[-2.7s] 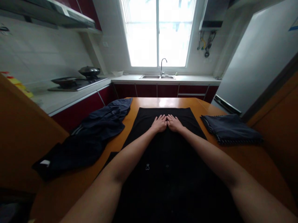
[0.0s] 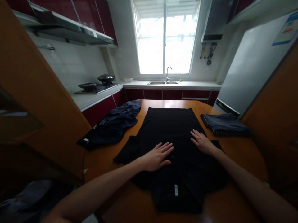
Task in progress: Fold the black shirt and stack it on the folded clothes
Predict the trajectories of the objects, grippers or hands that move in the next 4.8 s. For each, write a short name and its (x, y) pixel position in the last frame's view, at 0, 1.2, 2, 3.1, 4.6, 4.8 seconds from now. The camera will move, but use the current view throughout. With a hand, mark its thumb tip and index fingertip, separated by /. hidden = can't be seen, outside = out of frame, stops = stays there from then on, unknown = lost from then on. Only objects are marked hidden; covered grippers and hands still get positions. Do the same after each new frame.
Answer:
left hand: (171, 164)/(176, 148) (169, 158)/(175, 147) (166, 174)/(171, 164) (129, 153)/(130, 142) (142, 136)/(140, 137) (143, 136)/(140, 137)
right hand: (191, 139)/(190, 132) (210, 131)/(207, 131) (183, 154)/(184, 157) (177, 155)/(177, 159) (157, 145)/(158, 143) (157, 140)/(157, 140)

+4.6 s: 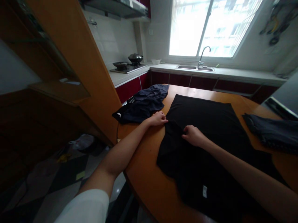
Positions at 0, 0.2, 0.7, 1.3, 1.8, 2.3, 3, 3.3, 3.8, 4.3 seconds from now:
left hand: (168, 121)/(165, 122) (168, 122)/(165, 122) (181, 131)/(182, 121) (160, 111)/(164, 108) (177, 127)/(180, 120) (177, 125)/(179, 118) (177, 126)/(179, 118) (168, 112)/(172, 108) (167, 113)/(171, 113) (169, 116)/(170, 114)
right hand: (183, 135)/(184, 133) (184, 130)/(184, 130) (184, 134)/(184, 128) (187, 131)/(186, 124) (176, 141)/(174, 129) (165, 173)/(161, 148) outside/(148, 193) (180, 138)/(172, 128) (173, 141)/(175, 131) (174, 142)/(175, 131)

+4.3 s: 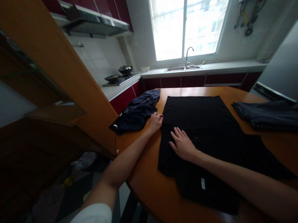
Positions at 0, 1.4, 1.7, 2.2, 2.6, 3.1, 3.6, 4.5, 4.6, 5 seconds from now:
left hand: (163, 118)/(164, 116) (175, 124)/(177, 118) (185, 133)/(188, 126) (186, 136)/(189, 129) (186, 136)/(189, 129) (191, 137)/(196, 130) (213, 137)/(215, 139) (253, 206)/(275, 195) (249, 203)/(274, 197) (173, 113)/(175, 112)
right hand: (170, 142)/(171, 132) (197, 125)/(192, 120) (257, 139)/(253, 135) (267, 156)/(265, 145) (238, 131)/(232, 125) (230, 128)/(227, 125) (229, 127)/(230, 128) (227, 127)/(230, 127) (226, 126)/(231, 127) (229, 120)/(228, 121)

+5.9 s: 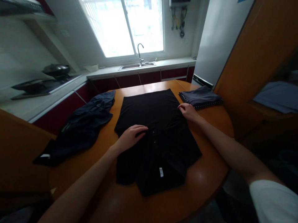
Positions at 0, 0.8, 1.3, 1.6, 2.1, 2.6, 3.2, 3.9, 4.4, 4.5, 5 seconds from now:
left hand: (145, 134)/(149, 131) (145, 129)/(147, 129) (156, 139)/(162, 139) (159, 136)/(164, 135) (160, 134)/(165, 132) (163, 139)/(169, 132) (163, 139)/(169, 132) (168, 126)/(172, 121) (183, 112)/(183, 114) (183, 111)/(182, 112) (183, 114)/(186, 109)
right hand: (180, 108)/(178, 109) (176, 114)/(177, 114) (175, 116)/(176, 116) (176, 115)/(176, 115) (177, 113)/(176, 113) (187, 151)/(178, 135) (188, 134)/(181, 123) (189, 109)/(185, 110) (190, 112)/(185, 113) (188, 110)/(185, 112) (187, 113)/(187, 115)

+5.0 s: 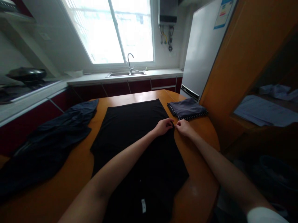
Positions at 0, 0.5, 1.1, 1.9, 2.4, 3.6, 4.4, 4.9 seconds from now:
left hand: (171, 127)/(174, 122) (172, 128)/(174, 123) (166, 121)/(169, 122) (169, 128)/(169, 127) (165, 126)/(169, 126) (170, 118)/(171, 119) (172, 136)/(175, 128) (169, 130)/(171, 125)
right hand: (176, 125)/(176, 128) (171, 135)/(174, 136) (175, 134)/(179, 137) (173, 126)/(173, 128) (179, 124)/(175, 126) (175, 127)/(174, 129) (178, 124)/(177, 126) (173, 123)/(169, 119)

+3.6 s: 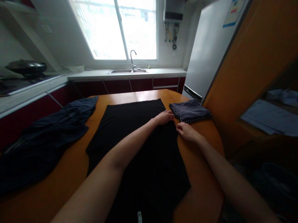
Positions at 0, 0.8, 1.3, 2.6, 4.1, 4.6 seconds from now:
left hand: (172, 120)/(173, 121) (174, 139)/(178, 131) (170, 133)/(173, 127) (167, 129)/(166, 127) (177, 145)/(178, 134) (176, 142)/(178, 131)
right hand: (177, 130)/(176, 132) (180, 127)/(179, 129) (176, 125)/(171, 121) (177, 129)/(177, 131) (178, 127)/(174, 125) (180, 125)/(175, 122)

